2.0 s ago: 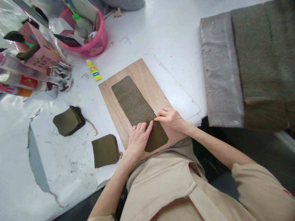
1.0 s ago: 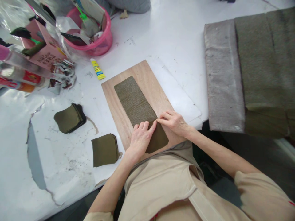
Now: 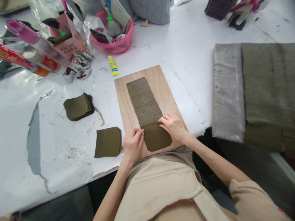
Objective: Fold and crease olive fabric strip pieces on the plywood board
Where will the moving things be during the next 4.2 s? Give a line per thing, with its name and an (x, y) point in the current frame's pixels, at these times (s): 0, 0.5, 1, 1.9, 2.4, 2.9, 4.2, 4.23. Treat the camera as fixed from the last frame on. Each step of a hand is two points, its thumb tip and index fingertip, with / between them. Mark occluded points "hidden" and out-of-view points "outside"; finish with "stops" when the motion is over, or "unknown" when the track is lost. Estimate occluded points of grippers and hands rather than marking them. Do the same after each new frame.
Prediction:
olive fabric piece with rounded corners: (157, 137) (159, 137) (136, 136) (109, 142) stops
left hand: (142, 134)/(143, 131) (153, 130)/(154, 126) (125, 135)/(129, 136) (99, 140)/(94, 136) (149, 129)/(148, 125) (148, 129)/(146, 129) (141, 129)/(146, 126) (141, 129)/(146, 126)
right hand: (161, 125)/(160, 123) (160, 127)/(160, 129) (159, 127)/(159, 125) (155, 127)/(153, 125) (154, 126)/(154, 128) (160, 124)/(162, 120) (154, 125)/(149, 124) (153, 125)/(149, 124)

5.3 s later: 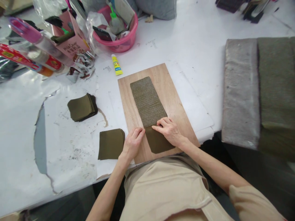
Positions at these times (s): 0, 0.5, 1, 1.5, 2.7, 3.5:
olive fabric piece with rounded corners: (159, 139) (163, 139) (163, 139) stops
left hand: (142, 135)/(148, 130) (149, 134)/(154, 127) (149, 134)/(154, 127) (150, 134)/(156, 125) (155, 133)/(162, 124) (158, 132)/(166, 123)
right hand: (157, 127)/(153, 127) (160, 126)/(156, 126) (163, 126)/(159, 125) (167, 124)/(163, 123) (171, 124)/(166, 123) (172, 124)/(168, 123)

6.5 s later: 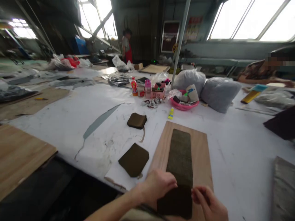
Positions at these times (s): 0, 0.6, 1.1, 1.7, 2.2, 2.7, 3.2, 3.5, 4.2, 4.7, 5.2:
olive fabric piece with rounded corners: (175, 200) (136, 161) (137, 161) (133, 160) stops
left hand: (176, 188)/(174, 188) (131, 152)/(132, 148) (131, 153)/(131, 149) (160, 167)/(161, 166) (170, 177)/(171, 170) (170, 177)/(172, 171) (170, 177)/(171, 169) (171, 177)/(174, 173) (172, 176)/(173, 177) (172, 177)/(171, 176) (169, 177)/(167, 172)
right hand: (195, 192)/(193, 194) (179, 188)/(179, 190) (180, 187)/(179, 190) (180, 180)/(179, 177) (180, 180)/(179, 181) (180, 181)/(179, 178) (181, 182)/(179, 183) (181, 182)/(178, 181) (181, 184)/(178, 184) (198, 189)/(200, 191) (178, 181)/(176, 176)

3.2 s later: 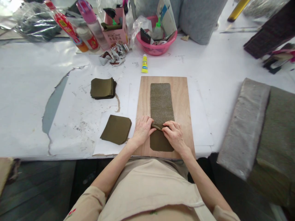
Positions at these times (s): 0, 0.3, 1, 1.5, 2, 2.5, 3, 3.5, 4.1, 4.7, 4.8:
left hand: (154, 129)/(154, 123) (155, 129)/(157, 125) (156, 128)/(157, 129) (156, 129)/(155, 128) (154, 129)/(151, 127) (154, 127)/(155, 127) (153, 127)/(155, 128) (152, 128)/(155, 127) (152, 128)/(155, 127) (149, 130)/(154, 127) (152, 132)/(158, 127)
right hand: (164, 130)/(162, 131) (164, 130)/(161, 129) (164, 131)/(161, 132) (178, 129)/(180, 129) (162, 129)/(160, 127) (164, 128)/(160, 126) stops

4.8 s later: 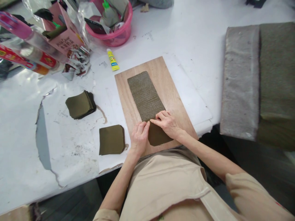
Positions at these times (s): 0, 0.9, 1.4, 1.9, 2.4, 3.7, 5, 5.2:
left hand: (146, 129)/(149, 122) (149, 129)/(155, 120) (151, 129)/(158, 120) (153, 127)/(161, 118) (155, 127)/(162, 118) (145, 130)/(146, 123) (149, 129)/(143, 120) (159, 128)/(158, 125)
right hand: (156, 121)/(151, 120) (161, 119)/(156, 119) (166, 118)/(160, 118) (168, 117)/(164, 117) (169, 117)/(165, 115) (172, 119)/(166, 116) (164, 120)/(164, 123) (162, 127)/(165, 128)

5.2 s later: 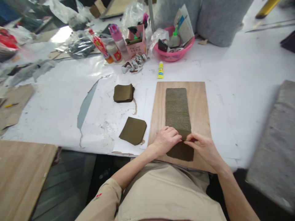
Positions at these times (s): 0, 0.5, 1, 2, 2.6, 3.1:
olive fabric piece with rounded corners: (181, 149) (174, 146) (141, 130) (135, 131) stops
olive fabric piece with rounded corners: hidden hidden (174, 145) (172, 144) (179, 147) (179, 148)
left hand: (181, 141)/(180, 138) (170, 140)/(171, 140) (132, 125)/(134, 124) (134, 128)/(132, 123) (167, 137)/(168, 136) (170, 137)/(169, 138)
right hand: (186, 141)/(188, 143) (185, 139)/(183, 137) (182, 138)/(182, 137) (182, 137)/(186, 135) (190, 144)/(191, 146) (191, 146)/(194, 148)

